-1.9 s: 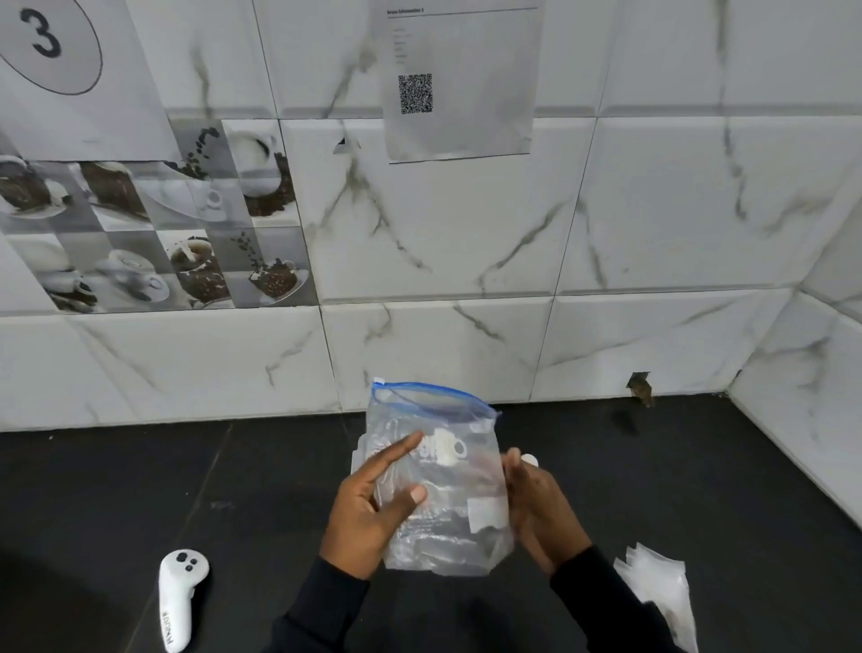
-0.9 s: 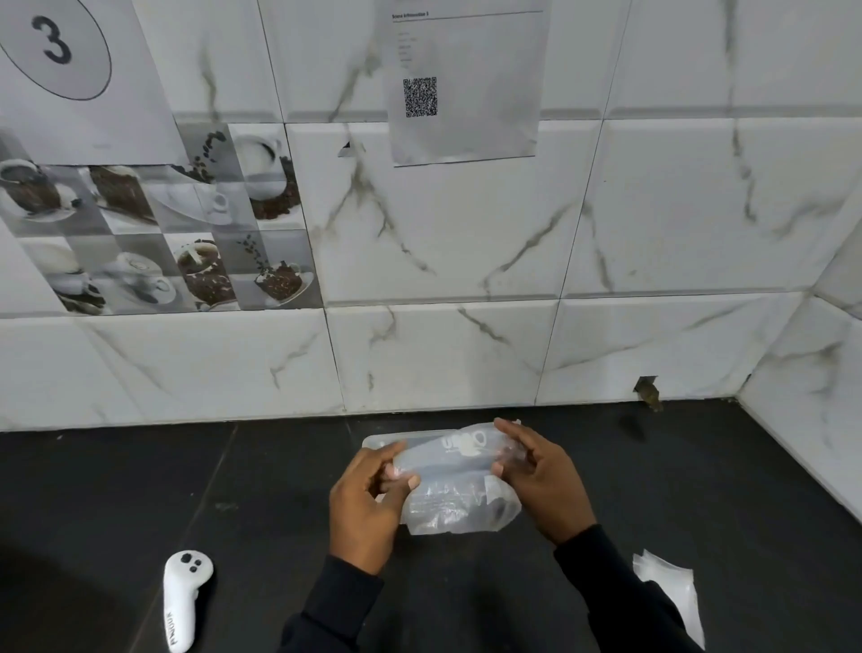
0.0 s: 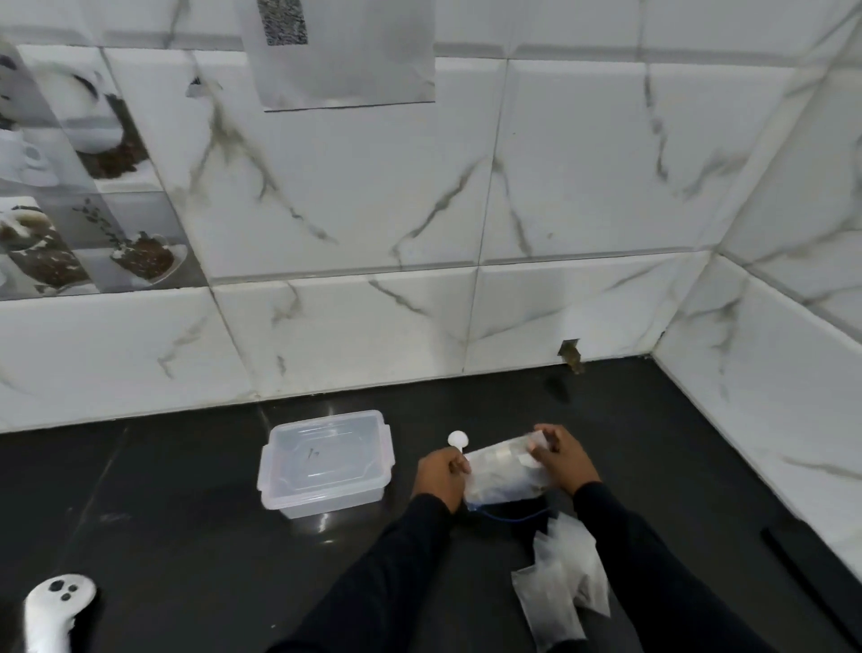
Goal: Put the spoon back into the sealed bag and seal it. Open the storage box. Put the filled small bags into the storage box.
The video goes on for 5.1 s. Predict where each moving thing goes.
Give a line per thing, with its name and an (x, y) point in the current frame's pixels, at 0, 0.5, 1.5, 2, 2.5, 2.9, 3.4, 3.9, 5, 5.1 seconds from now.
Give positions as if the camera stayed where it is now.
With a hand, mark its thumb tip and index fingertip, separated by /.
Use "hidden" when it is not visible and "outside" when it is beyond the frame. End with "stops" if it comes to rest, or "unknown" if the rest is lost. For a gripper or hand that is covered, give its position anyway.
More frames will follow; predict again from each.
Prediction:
clear zip bag with blue seal: (505, 475) (520, 456) stops
clear storage box with pink latches: (327, 474) (327, 474) (340, 527) (344, 534) (345, 523) (347, 495) stops
clear plastic box lid: (326, 455) (326, 455) (341, 514) (341, 521) (339, 512) (332, 535) (356, 623) stops
small filled clear bag: (545, 603) (545, 603) (545, 603) (545, 603) (545, 603) (545, 603) (545, 603) (549, 601) (342, 501) (334, 498)
left hand: (448, 476)/(470, 476) (497, 448)/(492, 435) (268, 546)/(275, 540) (272, 546)/(280, 542) (281, 524)/(276, 526) (265, 565)/(242, 557) outside/(305, 644) (506, 610)/(488, 581) (310, 514)/(312, 528) (302, 511)/(303, 524)
right hand: (533, 454)/(535, 438) (545, 438)/(555, 423) (391, 496)/(412, 512) (396, 502)/(409, 501) (398, 497)/(408, 488) (412, 533)/(423, 513) (432, 635)/(414, 629) (561, 621)/(587, 618) (530, 570)/(579, 549) (542, 569)/(567, 554)

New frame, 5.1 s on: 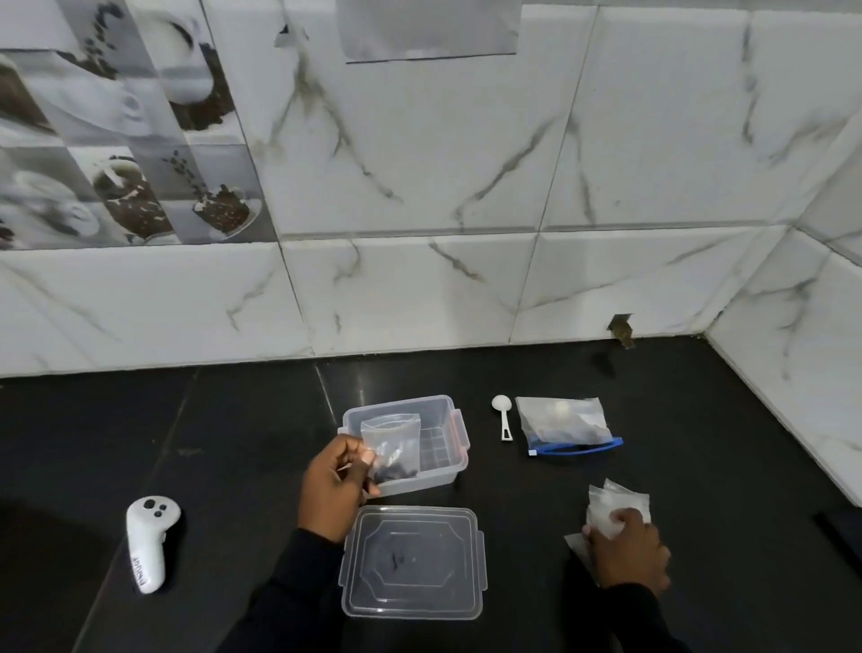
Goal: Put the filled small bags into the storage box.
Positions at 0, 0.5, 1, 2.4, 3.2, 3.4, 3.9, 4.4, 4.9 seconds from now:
small filled clear bag: (392, 447) (382, 425) (397, 451) (390, 453) (390, 453) (390, 453) hidden hidden hidden
small filled clear bag: (606, 513) (489, 447) (422, 446) (428, 438) (428, 438) (428, 438) hidden hidden hidden
small filled clear bag: hidden hidden hidden (615, 524) (564, 517) (514, 450) (384, 442) (388, 446) (379, 446)
small filled clear bag: hidden hidden hidden (630, 508) (619, 494) (593, 453) (426, 434) (408, 441) (419, 436)
left hand: (367, 455)/(369, 466) (354, 439)/(359, 443) (378, 433)/(376, 436) (612, 530)/(608, 532) (558, 515)/(556, 523) (503, 452)/(515, 445) (363, 437)/(366, 445) (372, 424)/(358, 392) (355, 531)/(347, 561)
right hand: (588, 529)/(612, 517) (506, 438)/(505, 440) (419, 427)/(410, 417) (644, 554)/(637, 539) (632, 495)/(632, 511) (603, 450)/(600, 459) (434, 413)/(438, 417) (426, 416)/(421, 392) (471, 539)/(480, 551)

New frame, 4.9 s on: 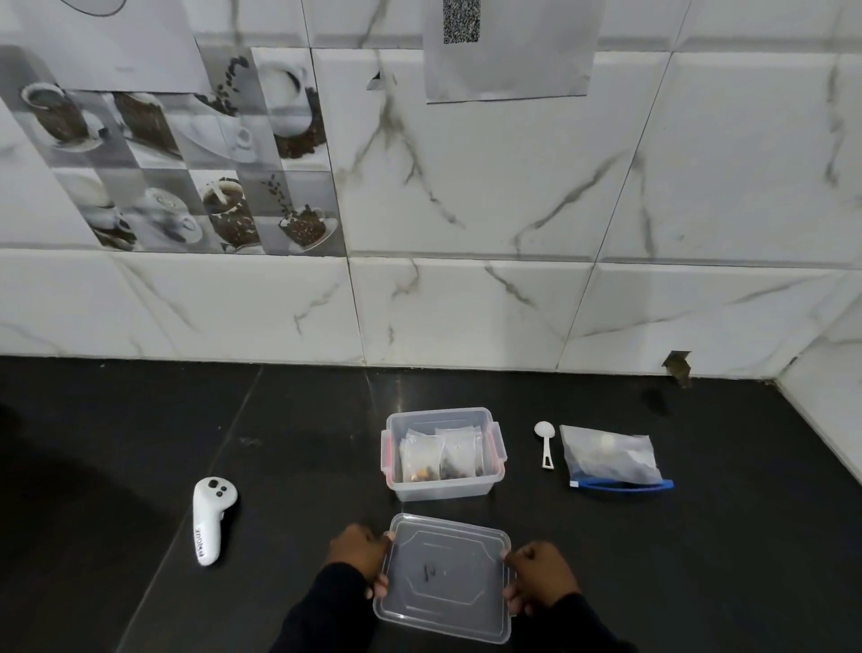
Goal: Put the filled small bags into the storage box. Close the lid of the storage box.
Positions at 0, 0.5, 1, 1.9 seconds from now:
clear storage box with pink latches: (442, 455) (442, 455) (442, 462) (456, 506)
clear plastic box lid: (446, 576) (441, 439) (441, 445) (456, 496)
left hand: (393, 536)/(383, 565) (388, 446)/(360, 442) (401, 447)/(382, 439) (405, 493)/(387, 498)
right hand: (505, 562)/(514, 577) (516, 430)/(525, 436) (500, 453)/(501, 447) (516, 498)/(519, 510)

